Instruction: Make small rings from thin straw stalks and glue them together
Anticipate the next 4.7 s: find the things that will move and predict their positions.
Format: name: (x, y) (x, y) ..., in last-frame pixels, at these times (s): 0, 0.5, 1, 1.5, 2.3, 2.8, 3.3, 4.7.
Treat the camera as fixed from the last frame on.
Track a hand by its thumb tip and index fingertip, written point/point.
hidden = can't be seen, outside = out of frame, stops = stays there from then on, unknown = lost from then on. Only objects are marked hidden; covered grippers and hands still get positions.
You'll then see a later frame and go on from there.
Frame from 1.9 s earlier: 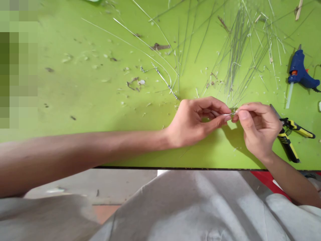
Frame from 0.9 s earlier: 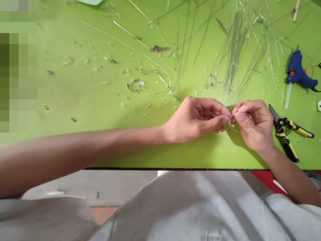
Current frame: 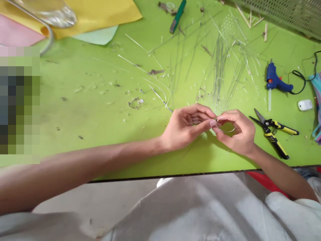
thin straw ring: (226, 127) (225, 127) (224, 130) (225, 131) (222, 131) (222, 132) (224, 132) (224, 131)
left hand: (225, 126)/(215, 119) (225, 131)/(214, 118) (225, 133)/(214, 123) (224, 133)/(213, 124) (223, 134)/(212, 126) (219, 136)/(213, 129) (226, 137)/(214, 128) (230, 133)/(217, 130)
right hand: (213, 128)/(216, 121) (217, 130)/(219, 122) (216, 129)/(215, 123) (216, 131)/(216, 125) (214, 133)/(216, 126) (215, 135)/(215, 130) (217, 132)/(216, 130) (217, 130)/(215, 126)

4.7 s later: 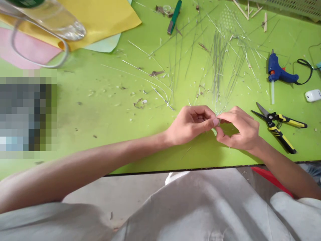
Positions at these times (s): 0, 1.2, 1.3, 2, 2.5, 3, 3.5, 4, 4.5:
thin straw ring: (224, 125) (222, 120) (221, 120) (223, 120) (221, 121) (225, 118) (222, 117) (222, 117) (223, 120)
blue hot glue gun: (274, 68) (274, 68) (274, 68) (274, 68) (274, 68) (277, 71) (297, 97) (247, 136) (247, 138)
left hand: (228, 127)/(217, 125) (218, 119)/(209, 117) (218, 119)/(207, 118) (219, 121)/(211, 120) (220, 120)/(209, 120) (221, 120)/(211, 119) (217, 120)/(210, 118) (213, 120)/(211, 122) (214, 122)/(211, 124)
right hand: (217, 126)/(214, 121) (217, 118)/(215, 115) (217, 117)/(214, 113) (217, 121)/(216, 116) (221, 124)/(222, 108) (288, 89)/(286, 68) (283, 96)/(283, 93) (246, 128)/(244, 130) (241, 125)/(246, 132)

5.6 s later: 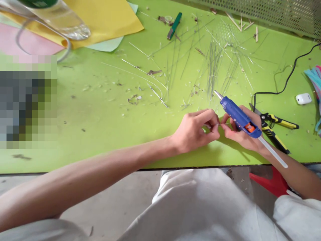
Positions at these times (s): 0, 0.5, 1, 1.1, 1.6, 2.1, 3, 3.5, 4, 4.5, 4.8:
thin straw ring: (222, 124) (222, 122) (222, 122) (221, 123) (221, 123) (221, 123) (218, 112) (219, 114) (220, 112) stops
blue hot glue gun: (240, 117) (242, 114) (241, 114) (241, 114) (239, 116) (237, 116) (238, 135) (238, 136) (237, 133) (249, 135) (242, 138)
left hand: (215, 127)/(215, 130) (219, 128)/(215, 128) (219, 130)/(214, 127) (220, 129)/(213, 128) (216, 129)/(211, 130) (220, 129)/(212, 129) (213, 115)/(202, 116) (214, 122)/(205, 120) (219, 117)/(204, 118) (216, 117)/(204, 118) (216, 116)/(203, 117)
right hand: (215, 127)/(227, 123) (217, 123)/(229, 122) (215, 125)/(229, 122) (215, 125)/(230, 122) (215, 126)/(228, 123) (215, 126)/(228, 123) (229, 130)/(236, 133) (234, 128)/(238, 135) (234, 131)/(234, 130) (239, 126)/(240, 128) (234, 133)/(236, 134)

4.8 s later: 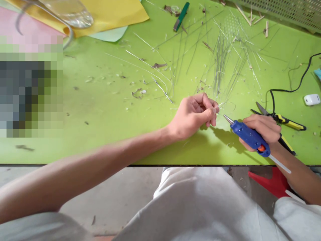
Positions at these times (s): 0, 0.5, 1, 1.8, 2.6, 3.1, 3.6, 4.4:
thin straw ring: (227, 109) (225, 110) (226, 111) (217, 104) (234, 126) (235, 146) stops
blue hot glue gun: (250, 138) (245, 137) (245, 138) (262, 138) (234, 156) (235, 160) stops
left hand: (223, 114)/(210, 115) (222, 117)/(209, 115) (227, 119)/(209, 117) (214, 104)/(200, 107) (228, 126)/(211, 126) (227, 145)/(207, 145) stops
right hand: (241, 132)/(243, 134) (238, 132)/(243, 135) (239, 129)/(244, 136) (254, 142)/(250, 132) (229, 140)/(235, 145) (229, 144)/(239, 151) (227, 145)/(239, 149) (229, 141)/(240, 150)

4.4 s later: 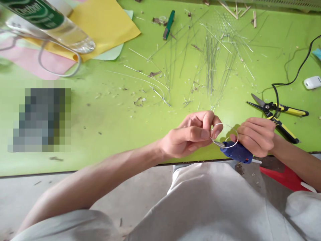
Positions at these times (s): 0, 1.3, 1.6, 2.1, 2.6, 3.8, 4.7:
thin straw ring: (224, 136) (224, 141) (224, 142) (223, 143) (224, 142) (213, 106) (220, 105)
blue hot glue gun: (237, 152) (238, 154) (237, 154) (236, 154) (236, 154) (254, 128) (240, 138)
left hand: (216, 136)/(199, 138) (215, 140)/(198, 139) (214, 139)/(198, 140) (214, 140)/(198, 140) (214, 141)/(198, 140) (208, 109)/(198, 112) (203, 119)/(198, 123)
right hand: (227, 135)/(240, 142) (229, 135)/(243, 144) (230, 136)/(243, 144) (229, 135)/(241, 144) (229, 136)/(242, 144) (238, 118)/(241, 119) (233, 128)/(244, 137)

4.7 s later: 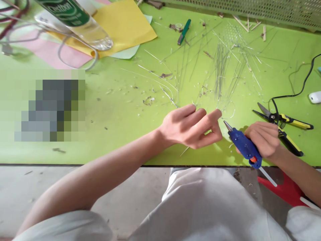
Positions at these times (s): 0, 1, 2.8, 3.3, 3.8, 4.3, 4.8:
thin straw ring: (227, 112) (227, 110) (219, 106) (221, 106) (212, 99) (211, 100) (217, 105)
blue hot glue gun: (245, 147) (244, 146) hidden (268, 164) (282, 125) (266, 98) (265, 93)
left hand: (209, 124)/(204, 127) (210, 124)/(207, 128) (212, 106)/(200, 110) (213, 108)/(197, 112) (205, 96)/(191, 100) (207, 91)/(195, 96) (217, 94)/(207, 100)

